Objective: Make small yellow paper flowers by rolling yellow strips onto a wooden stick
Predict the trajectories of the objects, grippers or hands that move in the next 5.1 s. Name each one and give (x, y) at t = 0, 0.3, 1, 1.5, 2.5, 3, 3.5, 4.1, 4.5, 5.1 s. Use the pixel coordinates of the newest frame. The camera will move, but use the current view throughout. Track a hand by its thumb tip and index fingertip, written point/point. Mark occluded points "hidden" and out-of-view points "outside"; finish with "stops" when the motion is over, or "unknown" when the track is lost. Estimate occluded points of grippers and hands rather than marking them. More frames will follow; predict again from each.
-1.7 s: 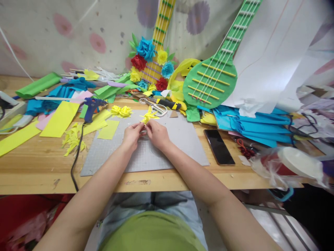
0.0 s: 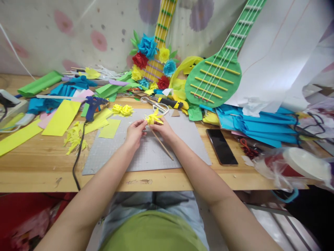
small yellow paper flower: (153, 119) (155, 118) (155, 119) (153, 117) (143, 123) (143, 124) (147, 125) (149, 126) (149, 124) (148, 123)
thin wooden stick: (161, 142) (161, 142) (159, 137) (160, 138) hidden hidden (166, 147) (168, 147) (168, 148) hidden
left hand: (149, 121)/(146, 121) (150, 120)/(147, 121) (151, 121)/(147, 121) (149, 120)/(144, 121) (145, 119)/(134, 125) (148, 119)/(138, 126) (146, 124)/(143, 123) (148, 124)/(148, 124) stops
right hand: (149, 126)/(154, 118) (151, 122)/(156, 116) (151, 120)/(154, 118) (149, 121)/(156, 116) (146, 127)/(148, 131) (147, 127)/(148, 128) (151, 126)/(152, 127) stops

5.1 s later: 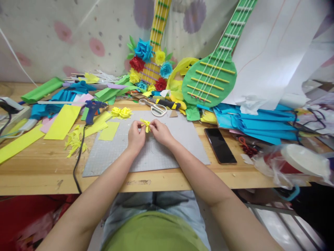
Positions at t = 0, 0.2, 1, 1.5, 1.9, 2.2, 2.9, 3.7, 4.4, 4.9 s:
left hand: (145, 126)/(144, 125) (145, 126)/(144, 125) (147, 128)/(142, 125) (146, 128)/(142, 127) (147, 129)/(142, 126) (146, 128)/(141, 125) (145, 128)/(140, 125) (144, 127)/(134, 125) stops

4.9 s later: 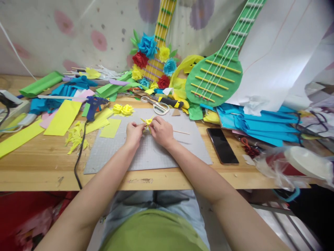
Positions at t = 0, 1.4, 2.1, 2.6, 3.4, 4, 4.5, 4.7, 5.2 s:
small yellow paper flower: (148, 122) (147, 123) (148, 124) (148, 123) (147, 122) (146, 123) (145, 122) (146, 122) (139, 120)
thin wooden stick: (168, 130) (166, 130) (167, 132) (166, 132) (166, 133) hidden hidden hidden (148, 127)
left hand: (146, 123)/(137, 124) (147, 126)/(138, 121) (148, 126)/(141, 121) (147, 126)/(140, 120) (145, 126)/(138, 121) (144, 126)/(138, 121) (142, 124)/(135, 120) (142, 125)/(136, 121) (136, 122)/(129, 119)
right hand: (150, 125)/(150, 126) (151, 125)/(152, 126) (153, 125)/(153, 126) (152, 126)/(151, 127) (151, 127)/(151, 127) (150, 127)/(150, 129) (151, 127)/(152, 127) (150, 128)/(152, 128) (152, 132)/(154, 131)

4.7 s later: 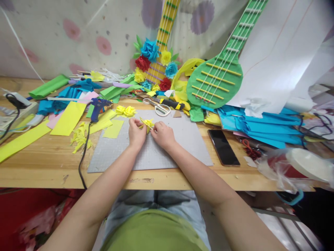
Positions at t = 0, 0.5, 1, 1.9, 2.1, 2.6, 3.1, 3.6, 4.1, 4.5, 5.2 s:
small yellow paper flower: (148, 123) (141, 121) (148, 123) (154, 122) stops
thin wooden stick: hidden (150, 128) (157, 124) (162, 127) (160, 127) (160, 126) (161, 125) (159, 127) stops
left hand: (144, 126)/(138, 122) (139, 123)/(132, 120) (146, 126)/(139, 120) (152, 130)/(148, 122) (149, 126)/(144, 122) (152, 127)/(144, 122) (147, 126)/(141, 121) (150, 127)/(145, 123) (152, 130)/(148, 122) (152, 128)/(149, 122) (150, 127)/(149, 124)
right hand: (152, 129)/(153, 129) (154, 133)/(156, 132) (155, 129)/(158, 128) (160, 127)/(160, 128) (158, 128)/(158, 128) (158, 129)/(157, 129) (160, 127)/(160, 128) (155, 130)/(153, 125) stops

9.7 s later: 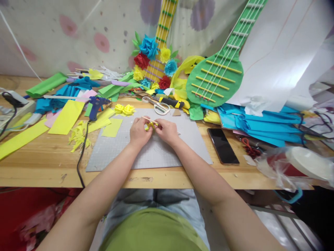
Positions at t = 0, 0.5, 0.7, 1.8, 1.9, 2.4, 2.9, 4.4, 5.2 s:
left hand: (150, 127)/(150, 120) (149, 128)/(149, 121) (149, 128)/(148, 120) (152, 127)/(150, 127) (150, 127)/(150, 127) (152, 127)/(150, 126) (151, 127)/(150, 127) (151, 126)/(150, 126) (151, 126)/(150, 125)

